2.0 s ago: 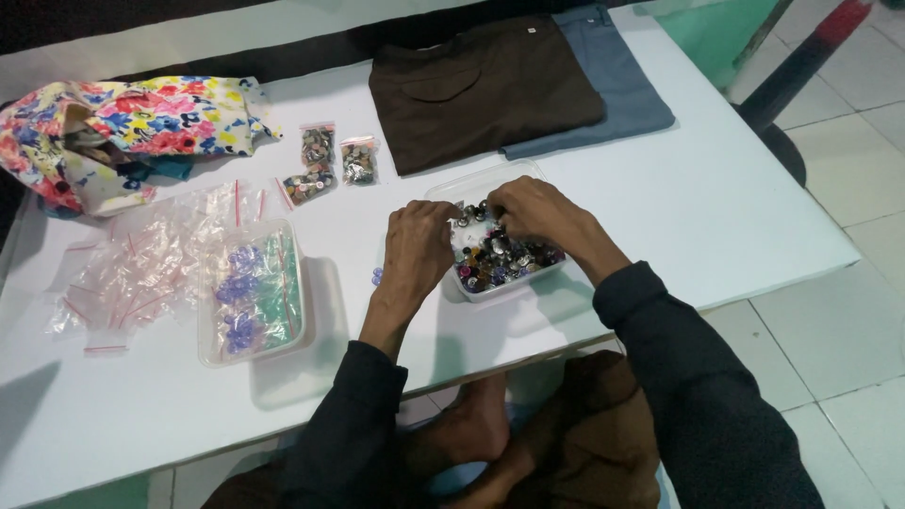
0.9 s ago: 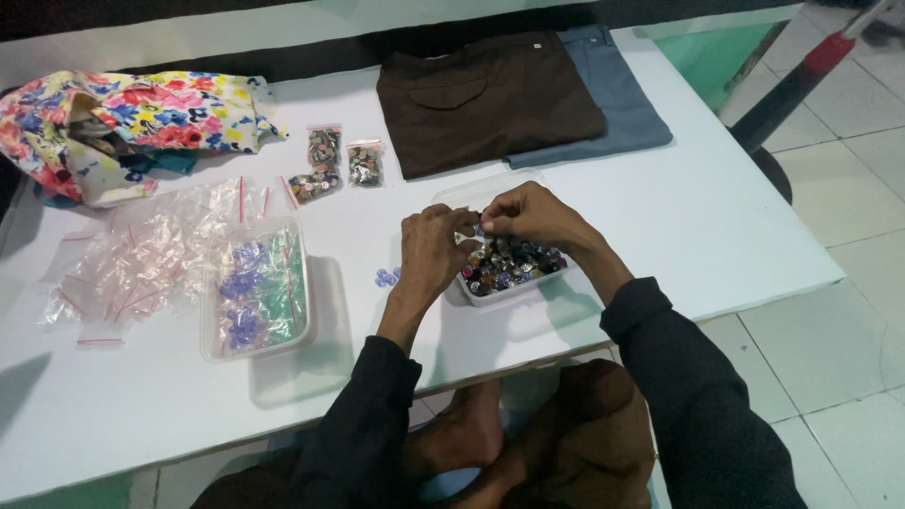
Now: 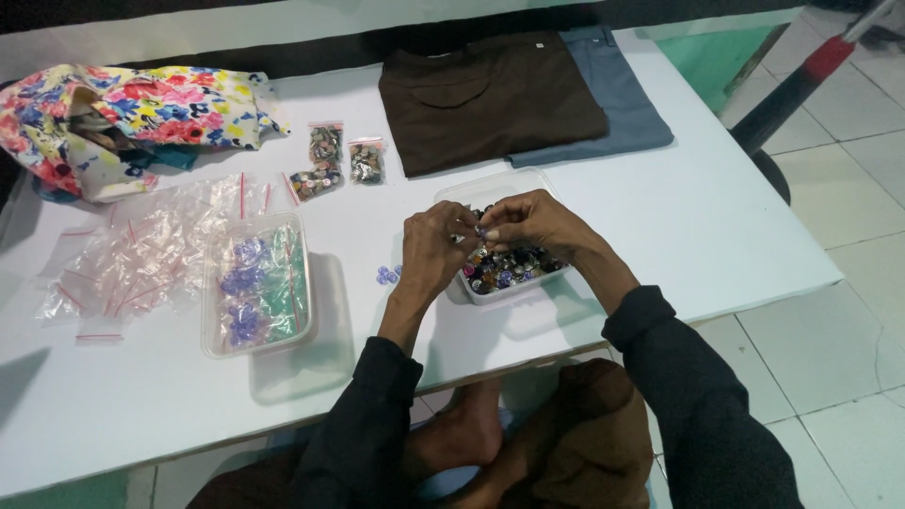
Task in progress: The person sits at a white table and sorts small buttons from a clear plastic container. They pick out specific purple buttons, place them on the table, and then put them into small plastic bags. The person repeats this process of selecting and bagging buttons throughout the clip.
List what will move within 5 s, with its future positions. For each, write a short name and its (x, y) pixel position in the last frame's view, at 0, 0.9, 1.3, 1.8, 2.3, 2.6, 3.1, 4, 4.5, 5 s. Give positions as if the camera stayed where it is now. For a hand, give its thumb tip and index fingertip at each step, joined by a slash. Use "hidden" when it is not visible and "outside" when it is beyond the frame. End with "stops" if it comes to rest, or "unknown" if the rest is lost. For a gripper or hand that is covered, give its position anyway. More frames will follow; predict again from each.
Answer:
small purple button: (481, 229) hidden hidden hidden (386, 308) stops
left hand: (477, 241)/(476, 228) (436, 226)/(429, 219) (377, 301)/(376, 289) (439, 270)/(442, 258) (479, 243)/(491, 237) (473, 250)/(492, 245) (474, 240)/(492, 230) (480, 236)/(492, 229) stops
right hand: (486, 239)/(478, 222) (438, 230)/(428, 215) (401, 295)/(389, 285) (490, 234)/(474, 231) (507, 242)/(506, 237) (559, 245)/(547, 244) (524, 236)/(518, 236) (519, 222)/(510, 220) (539, 221)/(533, 216) (512, 231)/(503, 226)

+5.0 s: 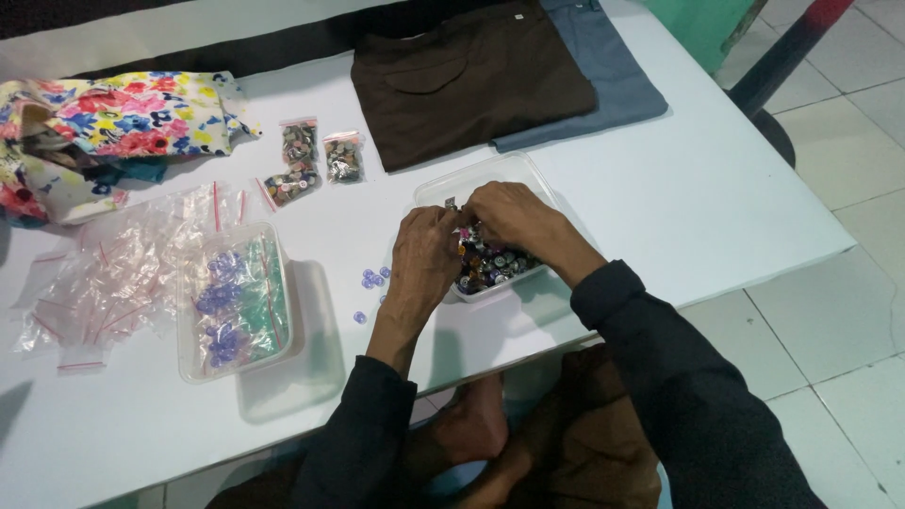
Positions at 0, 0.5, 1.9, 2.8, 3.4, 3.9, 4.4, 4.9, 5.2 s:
small purple button: hidden hidden hidden (456, 204) (461, 214) (378, 294) (378, 301) hidden hidden
left hand: (452, 235)/(464, 225) (460, 235)/(461, 217) (457, 219)/(460, 201) (456, 209)/(457, 193) (459, 220)/(457, 204) (365, 309)/(359, 298) (370, 312)/(364, 297) (379, 309)/(372, 290) (443, 276)/(440, 250)
right hand: (484, 226)/(476, 222) (468, 227)/(461, 222) (491, 225)/(478, 224) (469, 244)/(468, 247) (472, 216)/(462, 205) (380, 311)/(380, 299) (380, 306)/(384, 291) (397, 330)/(381, 314) (502, 238)/(494, 226)

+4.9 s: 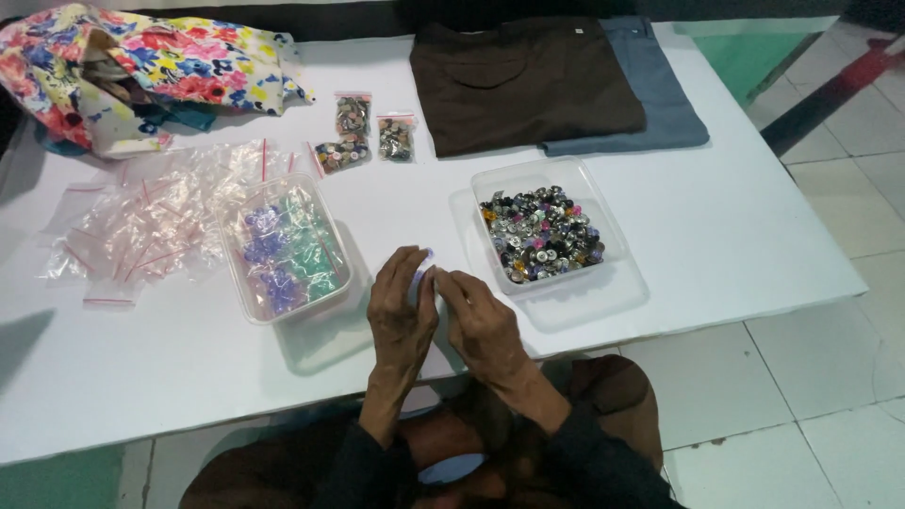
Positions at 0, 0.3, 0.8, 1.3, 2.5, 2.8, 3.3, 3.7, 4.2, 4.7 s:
small purple button: hidden hidden hidden hidden hidden hidden hidden (508, 202) (417, 286) hidden
left hand: (430, 272)/(427, 252) (499, 248)/(500, 222) (487, 230)/(516, 216) (484, 224)/(504, 192) (499, 215)/(506, 202) (498, 213)/(505, 200) (498, 212)/(503, 200) (501, 211)/(505, 200) (405, 301)/(400, 292) (403, 302)/(388, 281)
right hand: (445, 294)/(435, 275) (554, 222)/(547, 211) (548, 226)/(545, 222) (505, 235)/(507, 234) (544, 237)/(528, 239) (542, 225)/(525, 220) (520, 223)/(520, 224) (521, 211)/(514, 201) (426, 307)/(423, 302) (414, 298)/(420, 278)

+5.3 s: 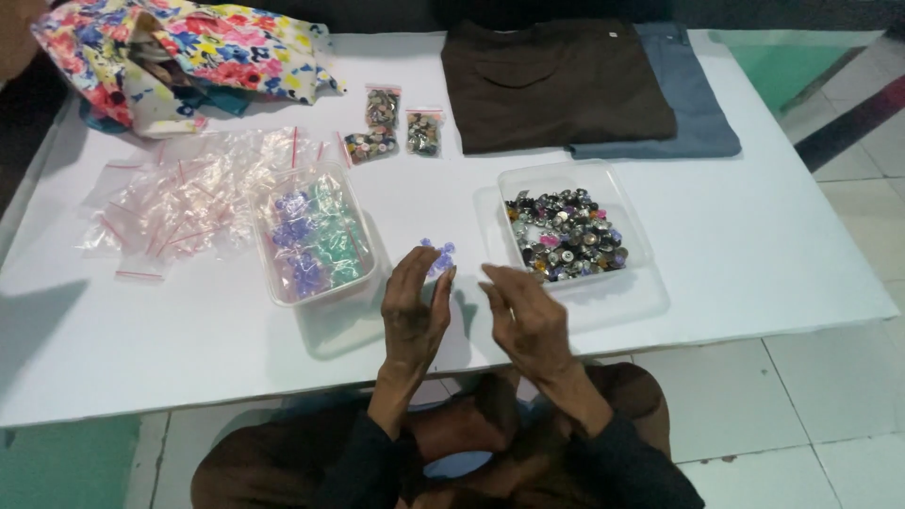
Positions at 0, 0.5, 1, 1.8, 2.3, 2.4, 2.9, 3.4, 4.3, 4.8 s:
left hand: (451, 272)/(439, 253) (541, 252)/(551, 240) (544, 253)/(551, 255) (543, 252)/(546, 261) (546, 245)/(553, 248) (546, 246)/(556, 244) (540, 245)/(564, 220) (551, 237)/(555, 210) (533, 227)/(546, 220) (527, 231)/(547, 211)
right hand: (480, 287)/(479, 272) (606, 228)/(588, 235) (595, 224)/(581, 217) (563, 196)/(558, 188) (577, 232)/(573, 225) (572, 232)/(570, 228) (573, 223)/(577, 228) (570, 213)/(556, 221) (553, 240)/(550, 236) (549, 238)/(550, 237)

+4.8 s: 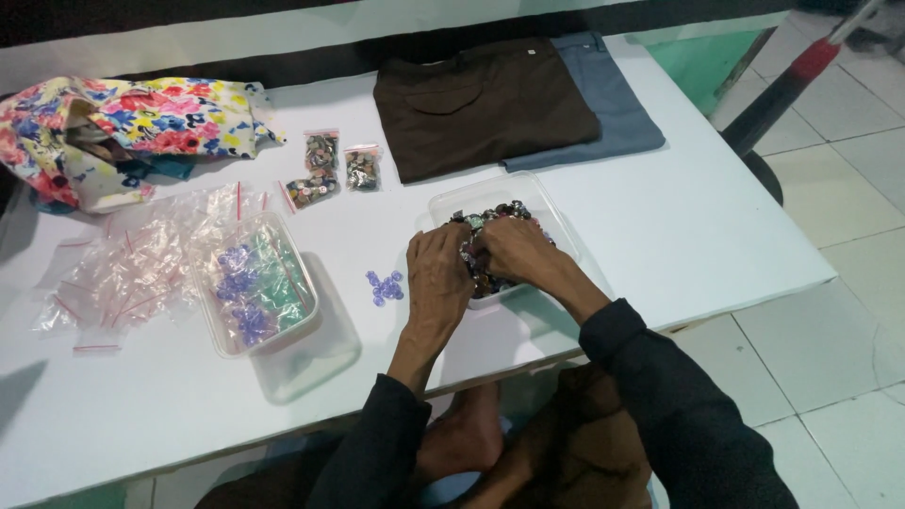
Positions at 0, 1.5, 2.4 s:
right hand: (482, 259)/(485, 258) (488, 259)/(486, 255) (488, 227)/(487, 233)

